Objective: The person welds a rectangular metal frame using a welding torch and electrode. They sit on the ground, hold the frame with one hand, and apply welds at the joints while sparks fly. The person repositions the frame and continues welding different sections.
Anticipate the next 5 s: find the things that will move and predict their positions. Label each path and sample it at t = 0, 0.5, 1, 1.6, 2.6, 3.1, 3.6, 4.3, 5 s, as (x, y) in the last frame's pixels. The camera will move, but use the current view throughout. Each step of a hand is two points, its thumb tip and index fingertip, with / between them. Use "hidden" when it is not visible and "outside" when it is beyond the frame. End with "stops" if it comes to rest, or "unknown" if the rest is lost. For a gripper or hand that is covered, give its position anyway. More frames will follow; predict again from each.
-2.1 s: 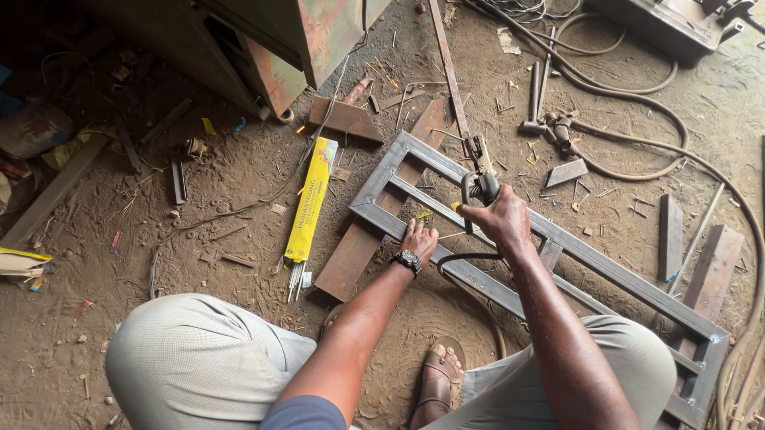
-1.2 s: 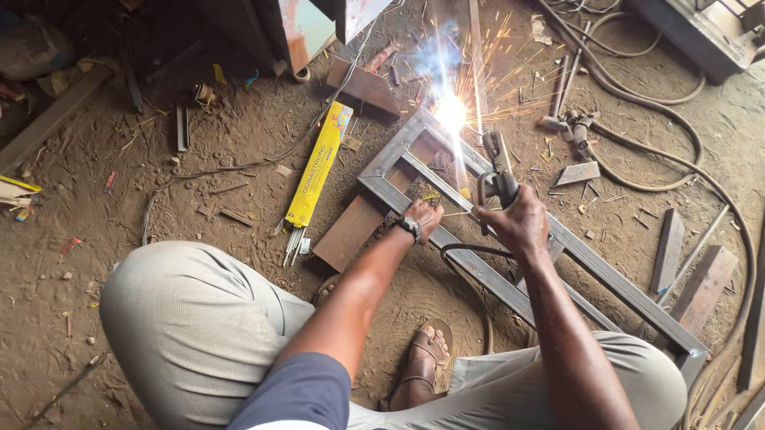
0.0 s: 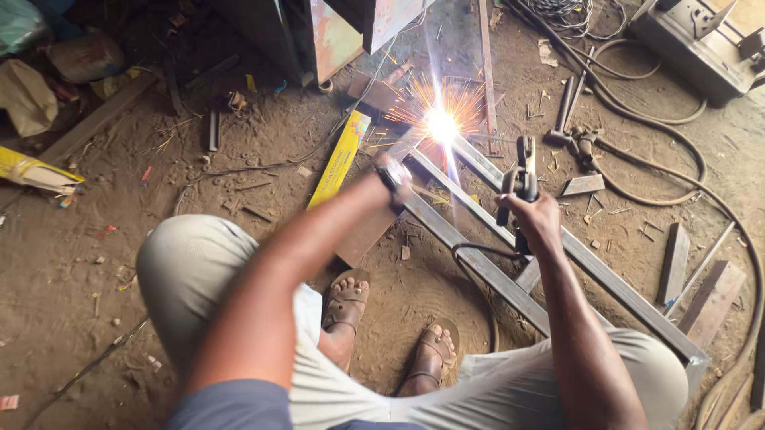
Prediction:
black welding electrode holder: (526, 173) (487, 156) (482, 154) (482, 152) (482, 154) (482, 156) (481, 157) (488, 154) (481, 157)
loose thin welding rod: (415, 164) (364, 110) (362, 115) (367, 120) (366, 124) stops
burning welding electrode: (490, 139) (452, 115) (448, 113) (450, 114) (451, 118) (451, 120) (450, 121) (455, 115) (450, 120)
left hand: (405, 191)/(399, 183) (322, 99)/(321, 89) (318, 103)/(321, 94) (326, 106)/(326, 99) (326, 109)/(326, 102) (325, 110)/(324, 104) stops
right hand: (500, 201)/(511, 199) (471, 198)/(497, 177) (466, 192)/(492, 170) (465, 191)/(492, 170) (465, 194)/(491, 172) (462, 193)/(490, 169) (461, 197)/(489, 172) (465, 192)/(495, 168) (462, 196)/(489, 174)

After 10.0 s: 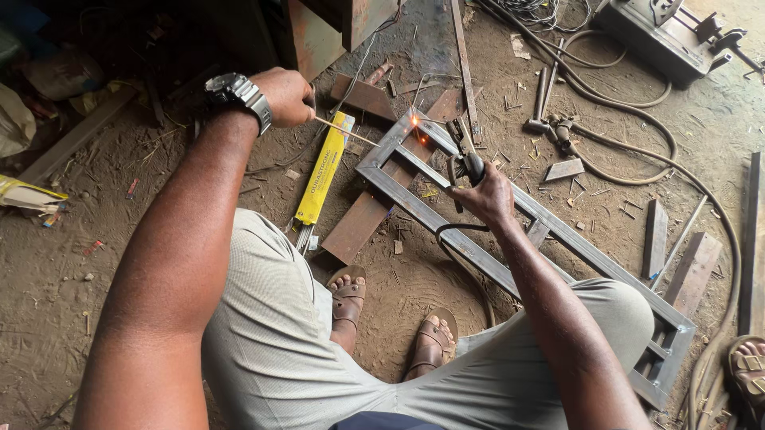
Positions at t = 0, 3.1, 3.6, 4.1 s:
black welding electrode holder: (467, 153) (654, 261) (492, 177) (448, 178)
loose thin welding rod: (348, 133) (400, 107) (346, 126) (312, 147)
burning welding electrode: (434, 122) hidden (448, 132) (415, 145)
left hand: (309, 118)/(309, 110) (393, 78)/(374, 74) (316, 109)/(302, 97) (277, 123)/(273, 121)
right hand: (451, 190)/(478, 167) (730, 273)/(663, 221) (469, 224)/(503, 184) (435, 221)/(469, 178)

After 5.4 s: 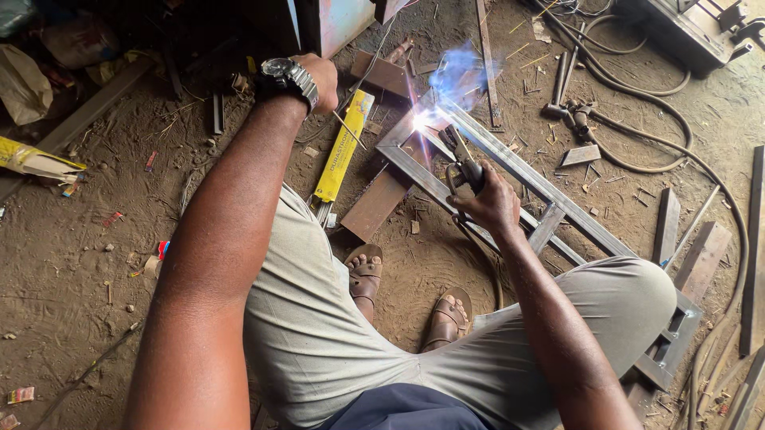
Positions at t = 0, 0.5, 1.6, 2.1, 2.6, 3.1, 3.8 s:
black welding electrode holder: (464, 161) (468, 160) (470, 160) (471, 159) (470, 159) (468, 159) (483, 189)
loose thin welding rod: (350, 131) (350, 131) (350, 134) (352, 134) (352, 129) (357, 111) hidden
left hand: (319, 101)/(320, 93) (318, 99)/(318, 93) (322, 102)/(322, 95) (324, 101)/(323, 93) (321, 101)/(319, 94) (321, 92)/(317, 84) outside
right hand: (450, 202)/(486, 160) (451, 201)/(483, 165) (452, 200)/(483, 167) (455, 198)/(485, 166) (453, 200)/(482, 168) (449, 196)/(474, 165) (472, 183)/(502, 171)

